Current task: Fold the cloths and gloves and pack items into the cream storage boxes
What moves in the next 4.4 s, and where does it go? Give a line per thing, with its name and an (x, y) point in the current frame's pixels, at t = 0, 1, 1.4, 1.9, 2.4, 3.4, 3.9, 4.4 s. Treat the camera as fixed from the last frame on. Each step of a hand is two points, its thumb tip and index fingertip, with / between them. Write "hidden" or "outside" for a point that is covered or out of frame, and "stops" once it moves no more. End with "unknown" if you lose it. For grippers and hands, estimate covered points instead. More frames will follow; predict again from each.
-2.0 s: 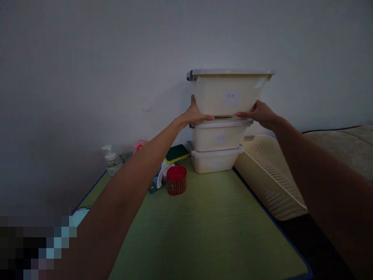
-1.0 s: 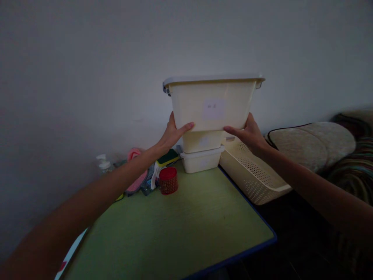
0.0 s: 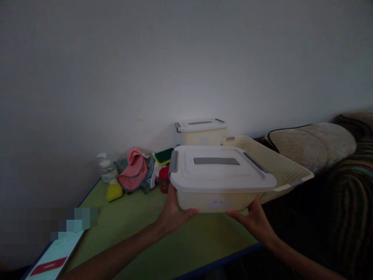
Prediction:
cream storage box: (218, 196) (210, 202) (210, 204) (209, 203) (208, 203) (207, 204) stops
white box lid with grey handle: (219, 166) (208, 178) stops
left hand: (196, 207)/(182, 180) (189, 214)/(180, 188) (190, 218)/(185, 193) (177, 226)/(180, 196) (172, 170)/(168, 167) (172, 176)/(170, 170) (168, 178)/(169, 169) (165, 181)/(167, 174)
right hand: (229, 208)/(239, 186) (219, 213)/(230, 193) (221, 212)/(224, 197) (230, 210)/(227, 199) (230, 161)/(229, 166) (227, 166)/(225, 164) (229, 166)/(225, 165) (232, 169)/(227, 170)

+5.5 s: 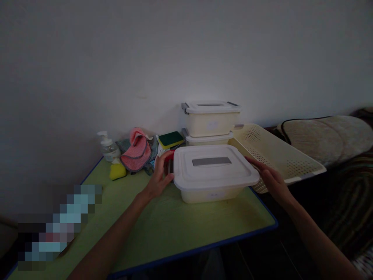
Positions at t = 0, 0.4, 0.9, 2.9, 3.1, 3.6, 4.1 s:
white box lid with grey handle: (213, 165) (213, 165) (214, 165) (213, 104) stops
left hand: (173, 174)/(172, 152) (178, 189)/(174, 154) unknown
right hand: (262, 169)/(247, 159) (253, 179)/(245, 159) (254, 179)/(245, 161) (241, 103)/(238, 103) (240, 104)/(236, 104) (240, 103)/(237, 104) (251, 109)/(247, 111)

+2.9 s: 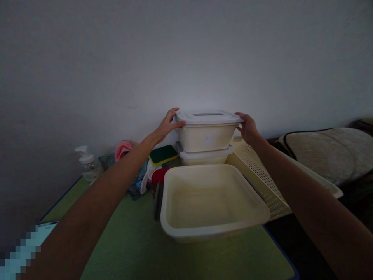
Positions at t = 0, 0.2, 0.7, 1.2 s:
right hand: (240, 115)/(236, 115) (239, 116)/(235, 115) (239, 115)/(236, 115) (252, 122)/(247, 123)

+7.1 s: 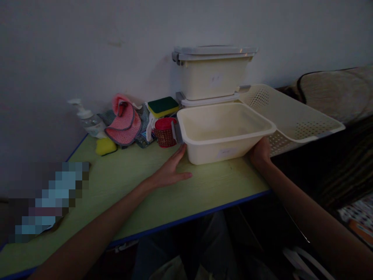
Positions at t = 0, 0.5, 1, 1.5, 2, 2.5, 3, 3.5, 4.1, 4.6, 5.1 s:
cream storage box: (224, 135) (221, 134) (221, 127) stops
yellow and green sponge: (163, 107) (163, 107) (163, 107) (163, 107) (163, 107) (163, 107) (163, 107) (163, 107) (165, 105) (163, 95) (131, 87)
pink cloth: (123, 121) (123, 121) (123, 121) (123, 121) (123, 121) (119, 112) (117, 110) (115, 108) (104, 102) stops
left hand: (192, 175)/(189, 146) (196, 169)/(189, 142) (164, 151)/(166, 147) (139, 141)/(137, 137) (134, 140)/(132, 136) (135, 126)/(129, 116) (132, 127)/(132, 125) (134, 124)/(130, 116) (160, 114)/(156, 96) (159, 105)/(153, 89) (122, 90)/(134, 92)

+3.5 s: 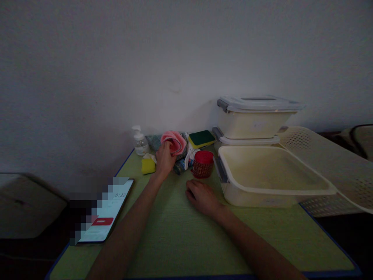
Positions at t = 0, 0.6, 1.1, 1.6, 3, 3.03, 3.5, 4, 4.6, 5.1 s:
yellow and green sponge: (202, 139) (203, 139) (202, 130) (184, 126) (190, 180) (189, 181) (179, 189) (183, 200) (256, 141) (261, 149)
left hand: (176, 153)/(175, 146) (198, 147)/(198, 132) (199, 139)/(196, 125) (179, 130)/(186, 131) (189, 181)/(186, 173) (189, 181)/(186, 174) unknown
right hand: (189, 190)/(187, 192) (189, 191)/(187, 192) (189, 191)/(186, 191) (189, 191)/(186, 191) (190, 185)/(199, 161) (190, 186)/(199, 162) (173, 220)/(175, 173) (185, 240)/(181, 178) (253, 183)/(256, 115) (272, 172)/(259, 142)

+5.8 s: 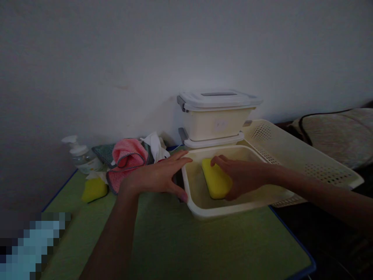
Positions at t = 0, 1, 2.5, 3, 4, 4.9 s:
yellow and green sponge: (216, 178) (201, 192) (198, 190) stops
white glove: (156, 147) (156, 147) (156, 147) (156, 147) (128, 144) (129, 228)
left hand: (186, 199)/(193, 162) (186, 198)/(193, 157) (156, 174)/(161, 148) (128, 159)/(135, 145) (121, 134)/(126, 136) (123, 194)/(128, 203)
right hand: (227, 197)/(211, 166) (216, 210)/(198, 189) (222, 194)/(210, 193) (149, 275)/(156, 274) (142, 242)/(138, 248) (161, 209)/(160, 201)

